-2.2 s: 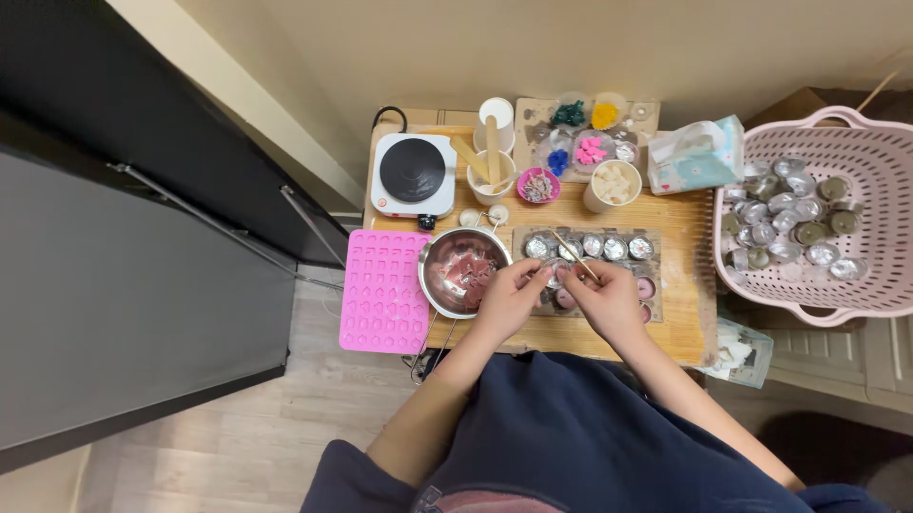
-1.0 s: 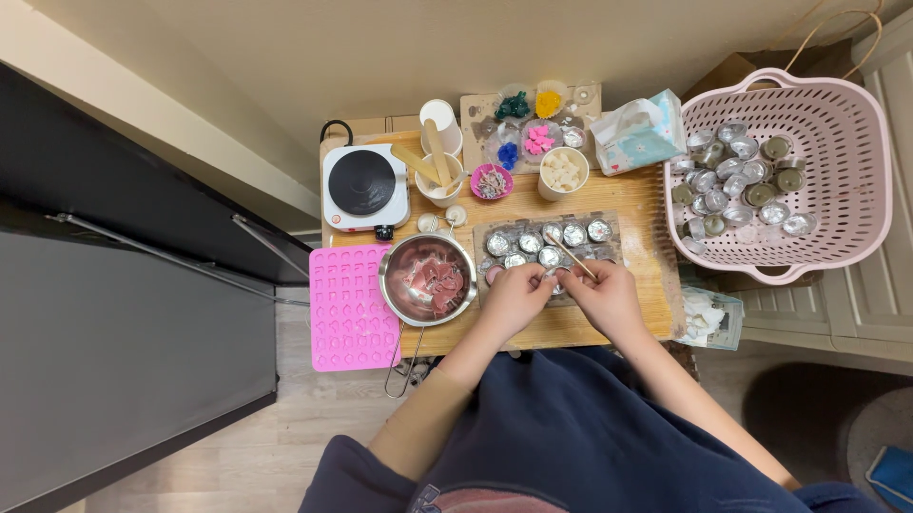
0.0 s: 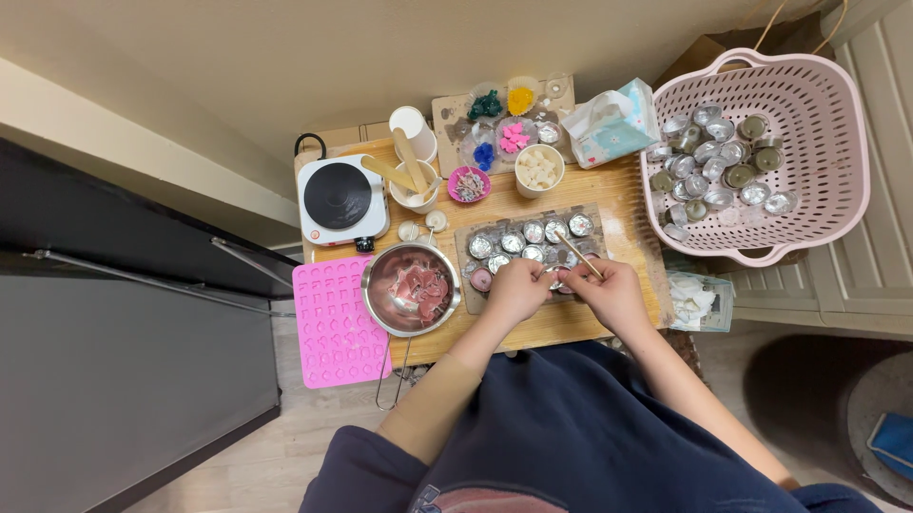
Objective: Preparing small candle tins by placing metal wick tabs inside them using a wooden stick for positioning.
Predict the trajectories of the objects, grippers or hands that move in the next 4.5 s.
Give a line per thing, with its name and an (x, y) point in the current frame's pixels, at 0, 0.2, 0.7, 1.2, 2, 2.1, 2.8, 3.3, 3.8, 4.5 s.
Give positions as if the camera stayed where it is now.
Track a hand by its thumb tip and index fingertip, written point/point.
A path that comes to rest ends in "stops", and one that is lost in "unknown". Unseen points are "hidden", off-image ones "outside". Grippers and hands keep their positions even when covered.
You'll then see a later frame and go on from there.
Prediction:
wooden craft stick: (579, 255) (582, 251) (581, 231) (583, 237) (610, 247) (612, 246) (554, 241) (445, 288) (416, 309) (409, 320)
empty silver candle tin: (555, 279) (564, 277) (573, 255) (569, 256) (567, 253) (567, 253) hidden hidden hidden hidden
small metal candle tin: (599, 263) (599, 263) (599, 263) (599, 263) (599, 263) (599, 263) (529, 262) (421, 293) (406, 306) (406, 314)
left hand: (557, 274)/(545, 291) (565, 268)/(552, 284) (561, 262)/(568, 243) (561, 270)/(567, 240) (557, 266)/(566, 241) (554, 261)/(565, 241) (546, 283)/(538, 244) (452, 293)/(431, 276) (426, 303)/(411, 296) (423, 314)/(410, 306)
right hand: (562, 276)/(569, 285) (571, 269)/(575, 279) (580, 248)/(592, 254) (571, 248)/(585, 254) (606, 262)/(614, 264) (608, 261)/(618, 264) (547, 263)/(546, 267) (466, 292)/(464, 288) (430, 312)/(446, 310) (418, 322)/(429, 319)

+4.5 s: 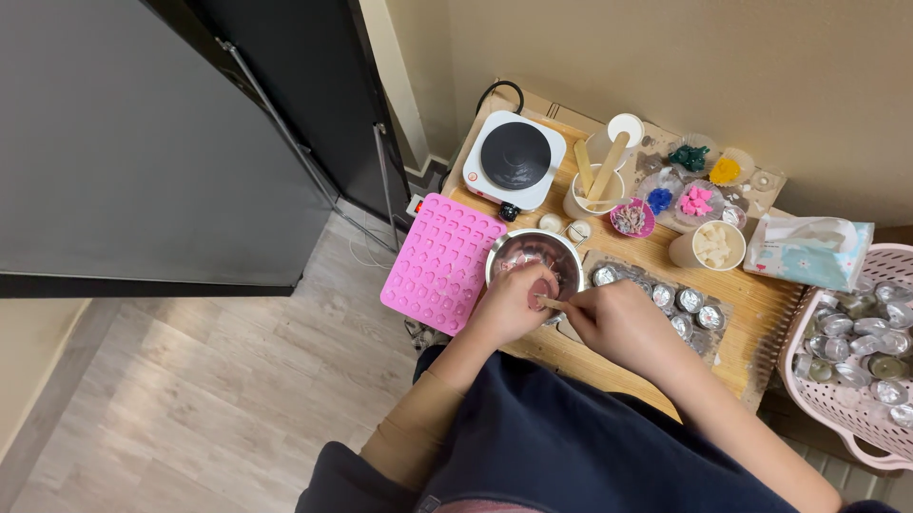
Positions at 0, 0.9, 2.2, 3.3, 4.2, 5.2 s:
wooden craft stick: (555, 304) (550, 288) (557, 277) (544, 294) (538, 292) (568, 284)
small metal candle tin: (539, 294) (539, 280) (520, 278) (531, 286) (532, 282) (542, 275)
left hand: (555, 304)/(550, 290) (562, 296)/(551, 278) (536, 289)/(530, 265) (540, 299)/(544, 278) (537, 299)/(541, 270) (554, 292)/(556, 265)
right hand: (565, 311)/(573, 314) (567, 289)/(565, 312) (569, 286)/(575, 281) (567, 297)/(559, 306) (556, 296)/(547, 306) (579, 299)/(579, 287)

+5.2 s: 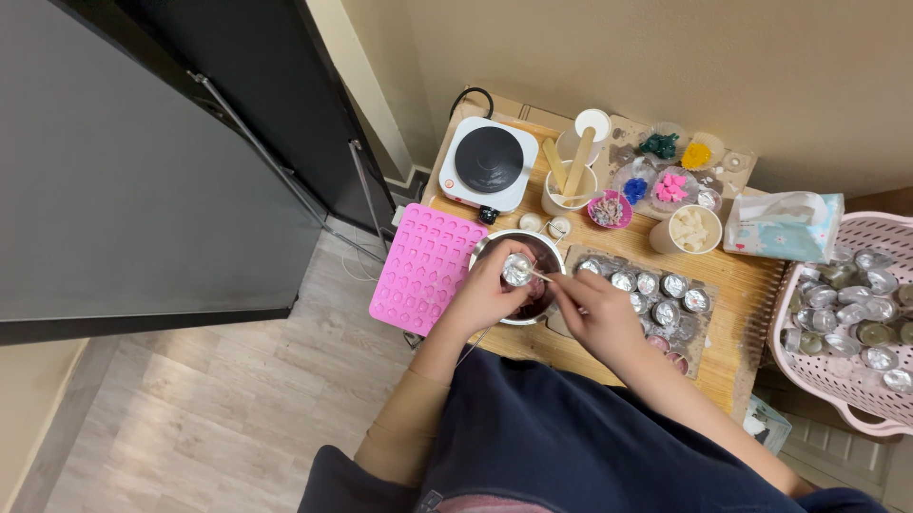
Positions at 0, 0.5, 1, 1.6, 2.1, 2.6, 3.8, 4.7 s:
wooden craft stick: (542, 276) (591, 291) (724, 319) (748, 347) (702, 358) (692, 305) (553, 274) (527, 289)
small metal candle tin: (516, 269) (562, 283) (642, 308) (683, 329) stops
small metal candle tin: (675, 365) (675, 365) (675, 365) (675, 365) (684, 365) (673, 322) (534, 266) (518, 276)
left hand: (530, 286)/(530, 259) (586, 303)/(580, 272) (662, 331)/(657, 295) (686, 350)/(701, 319) (703, 331)/(709, 305) (678, 342)/(688, 303) (559, 275)/(550, 260) (534, 291)/(531, 269)
right hand: (554, 289)/(553, 278) (604, 306)/(602, 295) (735, 328)/(726, 324) (755, 366)/(737, 366) (692, 368)/(700, 375) (674, 326)/(671, 327) (576, 283)/(580, 286) (539, 294)/(542, 296)

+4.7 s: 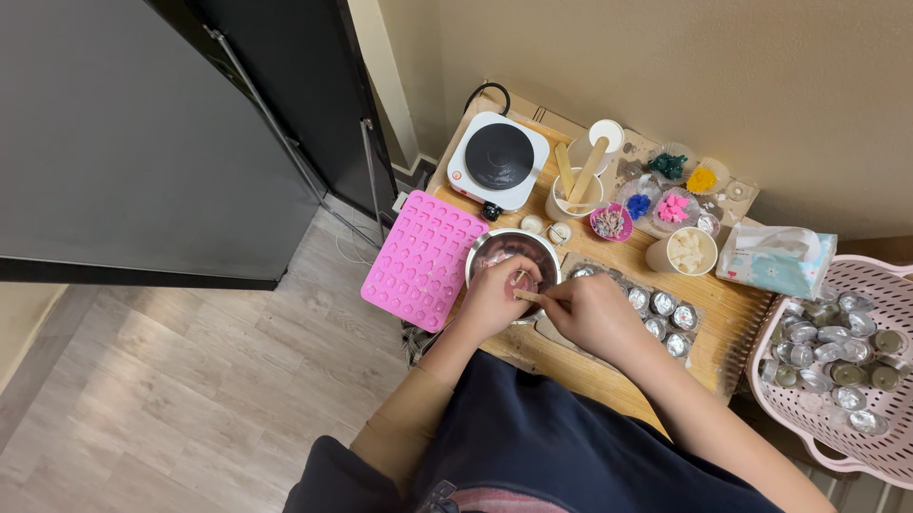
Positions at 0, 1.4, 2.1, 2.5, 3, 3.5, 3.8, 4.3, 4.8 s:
wooden craft stick: (529, 296) (524, 295) (519, 290) (524, 290) (527, 286) (507, 295) stops
small metal candle tin: (522, 282) (523, 283) (512, 281) (505, 284) stops
left hand: (535, 299)/(535, 276) (532, 295)/(528, 278) (534, 298)/(524, 273) (522, 306)/(523, 277) (518, 300)/(513, 270) (516, 294)/(509, 265) (511, 290)/(501, 249) (515, 300)/(510, 278) (507, 290)/(500, 275)
right hand: (541, 303)/(543, 305) (535, 303)/(536, 301) (533, 295)/(529, 305) (541, 295)/(533, 307) (546, 294)/(546, 289) (518, 310)/(520, 304) (512, 310)/(512, 299) (521, 315)/(522, 310) (513, 324)/(514, 311)

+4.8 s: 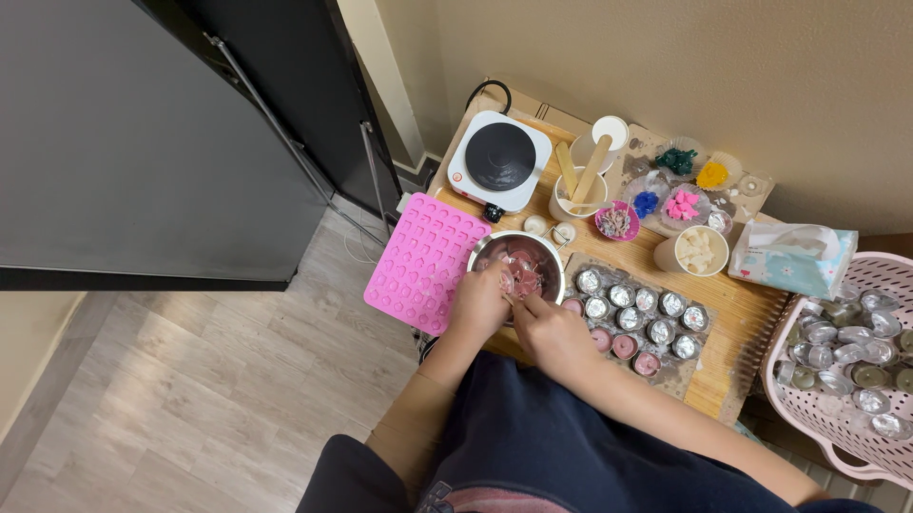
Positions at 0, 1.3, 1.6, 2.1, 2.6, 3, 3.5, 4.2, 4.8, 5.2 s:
wooden craft stick: (511, 299) (533, 293) (532, 291) (529, 292) (527, 295) (533, 291) (528, 292) (552, 290) (599, 296) (679, 330)
small metal candle tin: (505, 282) (514, 283) (515, 282) (513, 284) (514, 286) (515, 288) (503, 284) (489, 251) (558, 274) (652, 339)
left hand: (513, 288)/(506, 273) (533, 292)/(529, 276) (530, 292)/(525, 271) (528, 293)/(523, 275) (526, 292)/(524, 277) (523, 292)/(520, 275) (511, 290)/(509, 274) (506, 266)/(489, 238) (567, 294)/(568, 253) (649, 366)/(672, 324)
right hand: (519, 323)/(520, 310) (549, 299)/(554, 295) (546, 301)/(549, 293) (545, 304)/(547, 293) (547, 299)/(546, 298) (547, 300)/(549, 292) (552, 294)/(545, 304) (567, 311)/(568, 296) (614, 310)/(615, 300) (656, 341)/(652, 341)

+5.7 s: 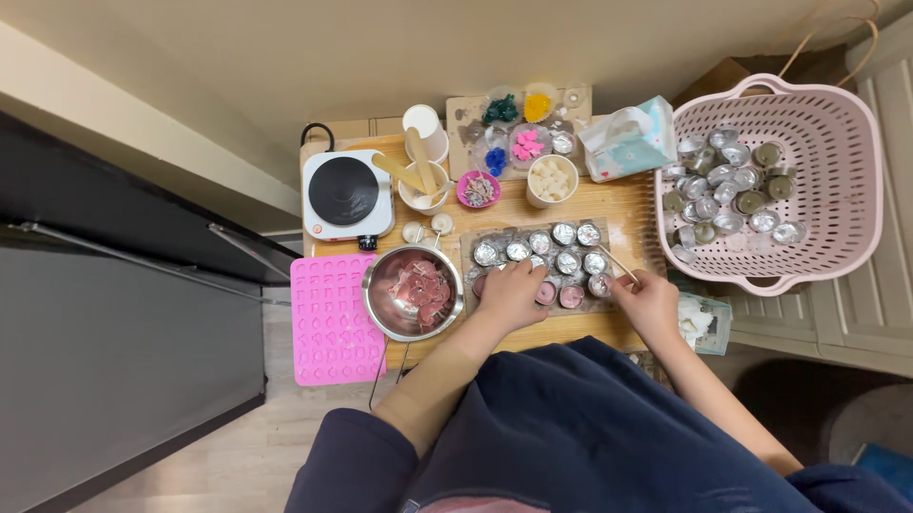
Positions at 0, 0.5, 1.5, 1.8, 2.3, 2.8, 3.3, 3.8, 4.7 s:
wooden craft stick: (618, 265) (618, 266) (442, 280) (425, 303) (418, 309) (422, 311) (422, 312) (424, 312) (413, 302)
candle tin with pink wax: (545, 294) (552, 287) (421, 293) (413, 299) (417, 300) (423, 301) (423, 302) (422, 302) (394, 302)
left hand: (542, 314)/(542, 278) (551, 301)/(552, 275) (451, 296)/(432, 281) (437, 305)/(426, 287) (431, 302)/(425, 292) (431, 305)/(430, 292) (432, 305)/(430, 292) (431, 302)/(431, 293) (414, 307)/(396, 285)
right hand: (608, 282)/(621, 286) (607, 277)/(619, 283) (464, 286)/(463, 284) (445, 308)/(455, 302) (433, 314)/(448, 312) (435, 314)/(451, 313) (430, 318)/(448, 313) (431, 315)/(446, 312) (426, 301)/(433, 315)

